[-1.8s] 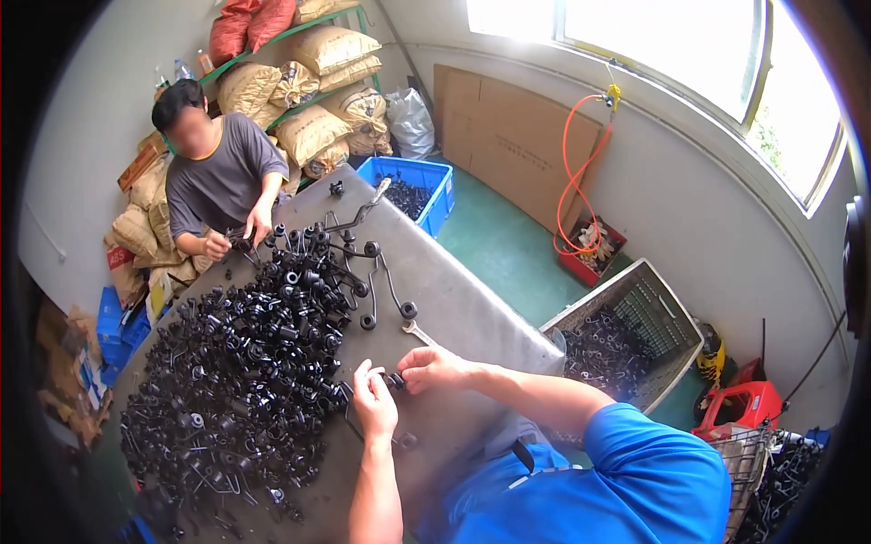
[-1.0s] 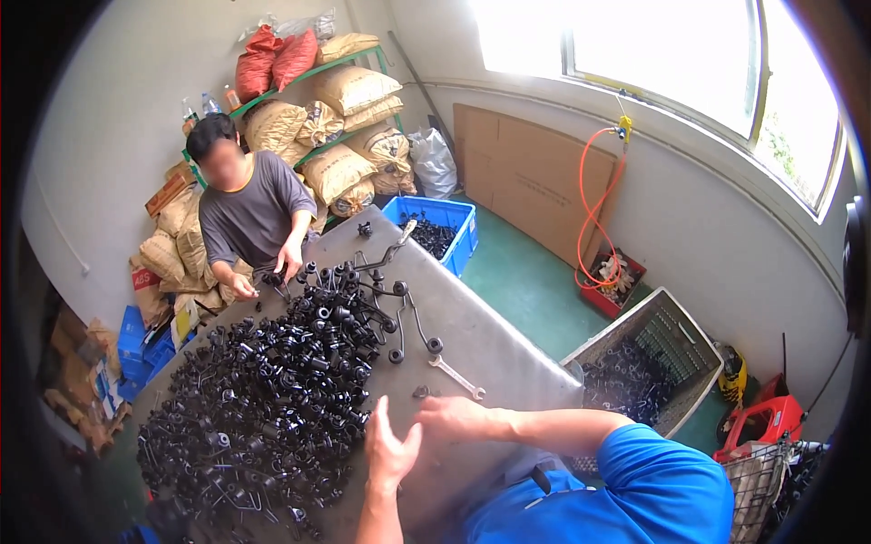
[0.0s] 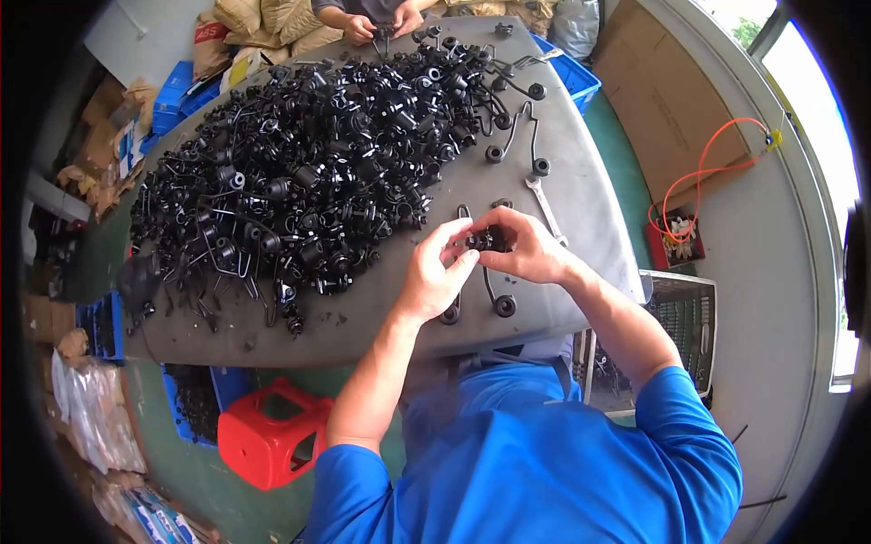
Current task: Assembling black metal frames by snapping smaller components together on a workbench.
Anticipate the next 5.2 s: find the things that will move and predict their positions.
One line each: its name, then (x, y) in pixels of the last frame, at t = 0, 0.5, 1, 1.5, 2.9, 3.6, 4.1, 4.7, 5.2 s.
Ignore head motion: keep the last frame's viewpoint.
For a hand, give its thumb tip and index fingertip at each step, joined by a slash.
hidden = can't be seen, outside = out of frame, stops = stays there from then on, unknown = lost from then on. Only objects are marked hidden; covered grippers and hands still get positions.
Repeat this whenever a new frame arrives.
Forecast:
black V-shaped wire frame: (483, 265) (483, 265) (483, 265) (484, 266) (490, 256) (493, 254) (492, 265) (499, 242) (501, 250)
black cylindrical clamp with bolt: (483, 239) (474, 219) (461, 261) (469, 255) (460, 253) (457, 255) (459, 256) (457, 255) (448, 260)
small black clamp plate: (505, 207) (505, 207) (505, 207) (505, 206) (506, 212) (478, 258) (476, 258) hidden hidden
left hand: (473, 250)/(470, 221) (457, 225)/(456, 213) (448, 267)/(446, 248) (462, 250)/(453, 230) (472, 253)/(459, 233) (448, 223)/(464, 231) (446, 226)/(468, 233) (446, 227)/(469, 230) (434, 228)/(457, 237)
right hand: (482, 259)/(480, 231) (463, 237)/(464, 209) (468, 277)/(461, 254) (508, 203)/(511, 192) (507, 222)/(509, 211) (485, 298)/(489, 248) (504, 242)/(511, 213) (493, 270)/(485, 259) (474, 265)/(477, 264)

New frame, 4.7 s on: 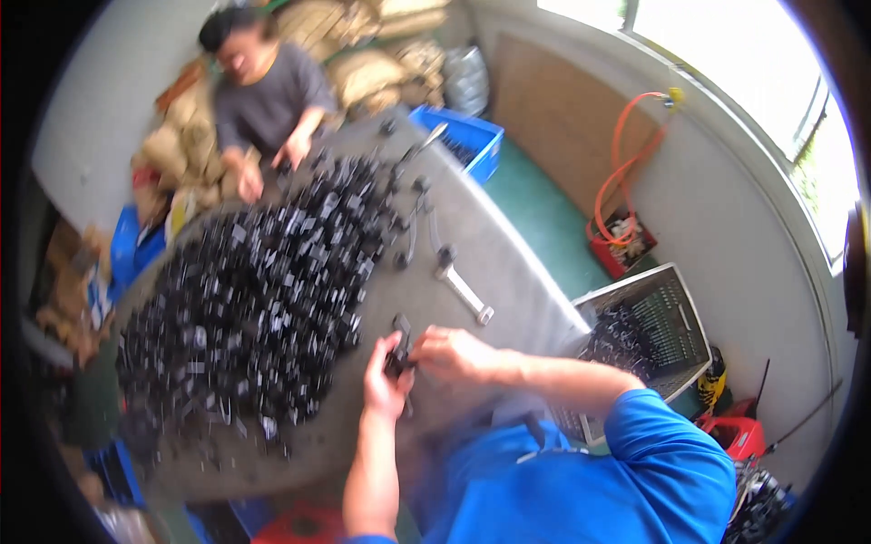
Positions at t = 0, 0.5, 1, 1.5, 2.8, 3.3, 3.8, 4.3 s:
silver open-ended wrench: (465, 294) (465, 294) (465, 294) (465, 294) (459, 304) (427, 339) (455, 316) (480, 296)
black V-shaped wire frame: (403, 354) (405, 354) (405, 352) (398, 345) (373, 335) (377, 354) (479, 363) (452, 335)
black cylindrical clamp with bolt: (396, 362) (391, 367) (392, 365) hidden (364, 332) (368, 347) (473, 393) (443, 355)
left hand: (377, 341)/(398, 336) (369, 345)/(393, 345) (369, 343)/(396, 344) (371, 341)/(389, 338) (366, 326)/(336, 319) (357, 341)/(359, 342) (482, 401)/(472, 368) (453, 364)/(441, 331)
right hand: (427, 367)/(416, 359) (411, 366)/(416, 364) (403, 364)/(412, 367) (409, 354)/(410, 361) (476, 326)/(483, 317) (455, 351)/(457, 344) (473, 293)/(474, 292) (505, 293)/(507, 287)

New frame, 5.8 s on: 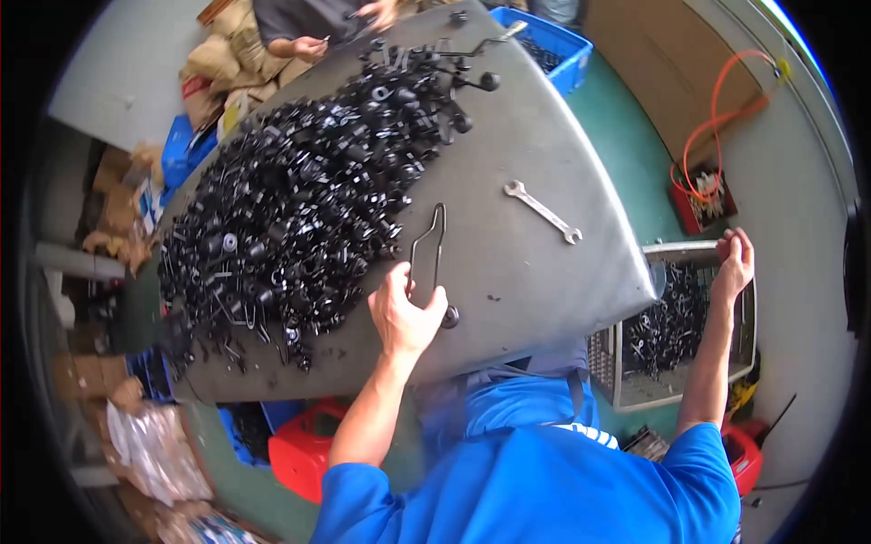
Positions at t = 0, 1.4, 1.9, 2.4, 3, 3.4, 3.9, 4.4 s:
black cylindrical clamp with bolt: hidden (484, 251) (479, 243) (480, 248) (480, 244) (485, 239) (502, 234) (483, 277)
left hand: (437, 291)/(409, 266) (486, 276)/(478, 243) (474, 251)/(474, 231) (471, 252)/(466, 233) (471, 244)/(466, 228) (472, 233)/(469, 220) (494, 230)/(473, 202) (419, 270)/(401, 250)
right hand: (735, 237)/(735, 227) (511, 226)/(491, 247) (500, 236)/(502, 251) (503, 243)/(500, 244) (507, 236)/(503, 237) (508, 237)/(506, 232) (528, 248)/(525, 224) (492, 289)/(480, 260)

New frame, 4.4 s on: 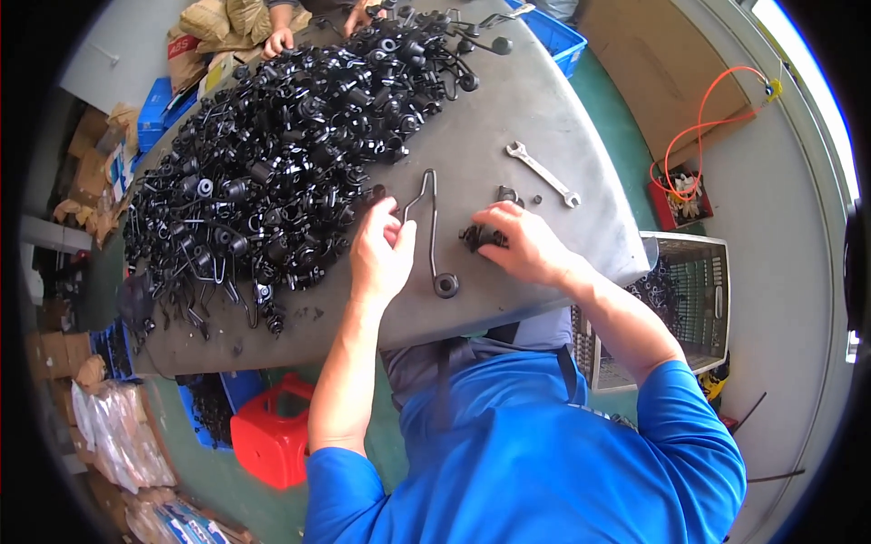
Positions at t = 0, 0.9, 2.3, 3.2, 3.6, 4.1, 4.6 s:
black V-shaped wire frame: (423, 231) (423, 231) (468, 241) (469, 241) (467, 243) stops
black cylindrical clamp with bolt: (480, 237) (456, 214) (461, 231) (458, 230) (455, 238) stops
small black clamp plate: (509, 196) (509, 196) (509, 196) (509, 196) (488, 231) (473, 238) (465, 240)
small black nut: (536, 200) (536, 200) (536, 200) (536, 200) (536, 200) (536, 200) (518, 213)
left hand: (412, 225)/(393, 204) (436, 212)/(440, 201) (443, 226)/(450, 206) (469, 234)/(452, 211) (446, 203)/(459, 207) (444, 200)/(464, 211) (438, 204)/(463, 213)
right hand: (489, 250)/(478, 218) (443, 231)/(448, 200) (490, 226)/(491, 221) (503, 239)/(501, 213) (494, 234)/(495, 222) (486, 249)/(480, 229) (513, 219)/(515, 212)

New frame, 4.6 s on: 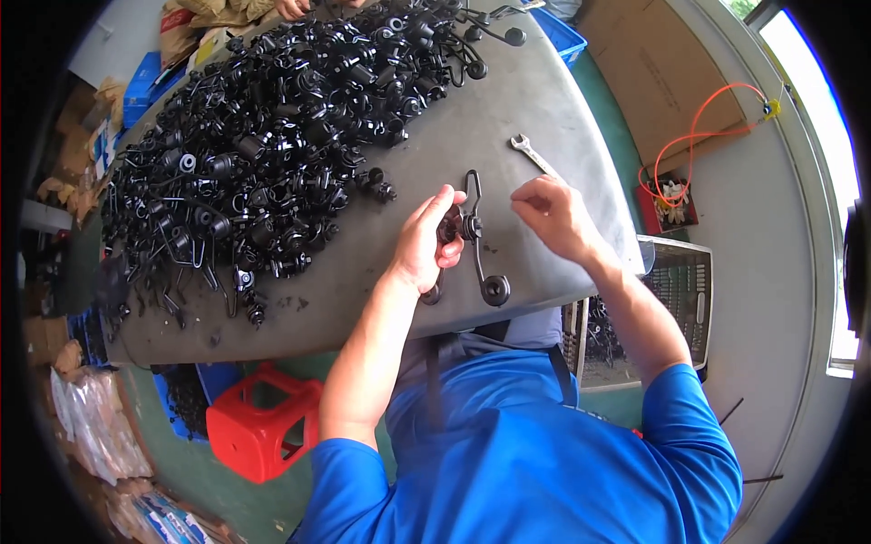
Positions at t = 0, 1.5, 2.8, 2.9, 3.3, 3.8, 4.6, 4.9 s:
silver open-ended wrench: (539, 160) (539, 160) (539, 160) (539, 160) (539, 160) (543, 164) (530, 177) (522, 186)
black V-shaped wire frame: (471, 237) (476, 228) (469, 216) (469, 214) (467, 214) (444, 230) (433, 210) (431, 203)
black cylindrical clamp with bolt: (453, 226) (456, 230) (449, 226) (450, 225) (450, 227) (425, 218) (415, 207) (412, 200)
small black clamp plate: (471, 227) hidden hidden hidden hidden (448, 223) (440, 201) (437, 195)
small black nut: (524, 203) hidden hidden hidden hidden (458, 222) (451, 197) (449, 191)
left hand: (441, 188)/(465, 199) (450, 195)/(461, 202) (442, 193)/(448, 190) (444, 193)/(451, 189) (443, 194)/(448, 190) (440, 212)/(421, 192) (420, 191)/(410, 178) (420, 186)/(400, 169)
right hand: (517, 209)/(518, 202) (489, 244)/(487, 231) (486, 219)/(487, 237) (487, 213)/(489, 231) (480, 223)/(483, 236) (546, 198)/(547, 182) (550, 196)/(549, 181) (536, 215)/(540, 204)

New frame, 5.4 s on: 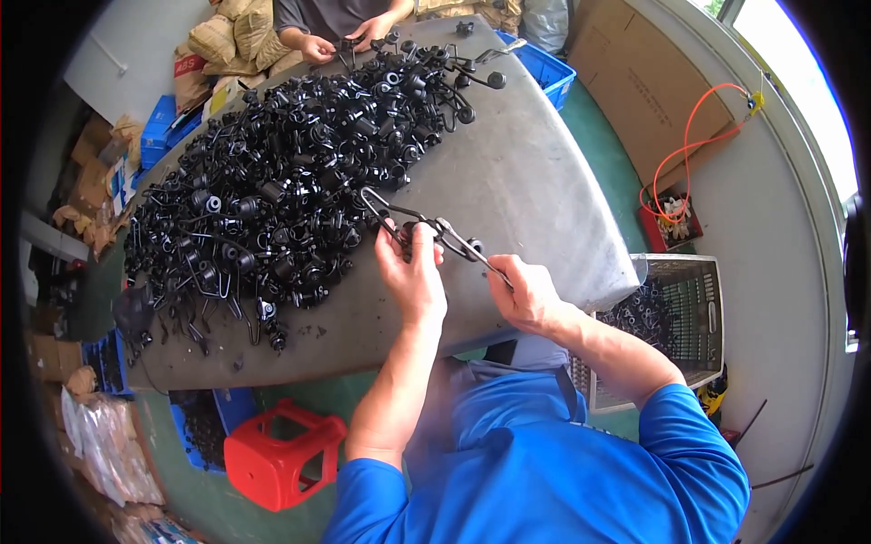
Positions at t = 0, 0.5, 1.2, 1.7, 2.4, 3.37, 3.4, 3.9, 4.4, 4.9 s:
silver open-ended wrench: (474, 253) (494, 233) (518, 209) stops
black V-shaped wire frame: (419, 231) (539, 299) (552, 214) (704, 288) hidden hidden hidden hidden hidden hidden
black cylindrical clamp with bolt: (412, 238) (519, 332) (547, 239) (709, 286) hidden hidden hidden hidden hidden hidden
black cylindrical clamp with bolt: (385, 223) (385, 223) (385, 223) (382, 234) (378, 250) (413, 246) stops
left hand: (421, 226)/(397, 217) (531, 361)/(532, 276) (566, 254)/(544, 198) (399, 231)/(393, 198) (382, 260)/(368, 237) (428, 242)/(414, 232) stops
right hand: (491, 278)/(492, 264) (501, 254)/(506, 269) (571, 244)/(552, 237) (707, 294)/(696, 299) (664, 303)/(658, 306) (481, 70)/(489, 79) (477, 67)/(485, 77) (486, 85)/(497, 93) (505, 79)/(519, 89) (497, 73)/(499, 83)

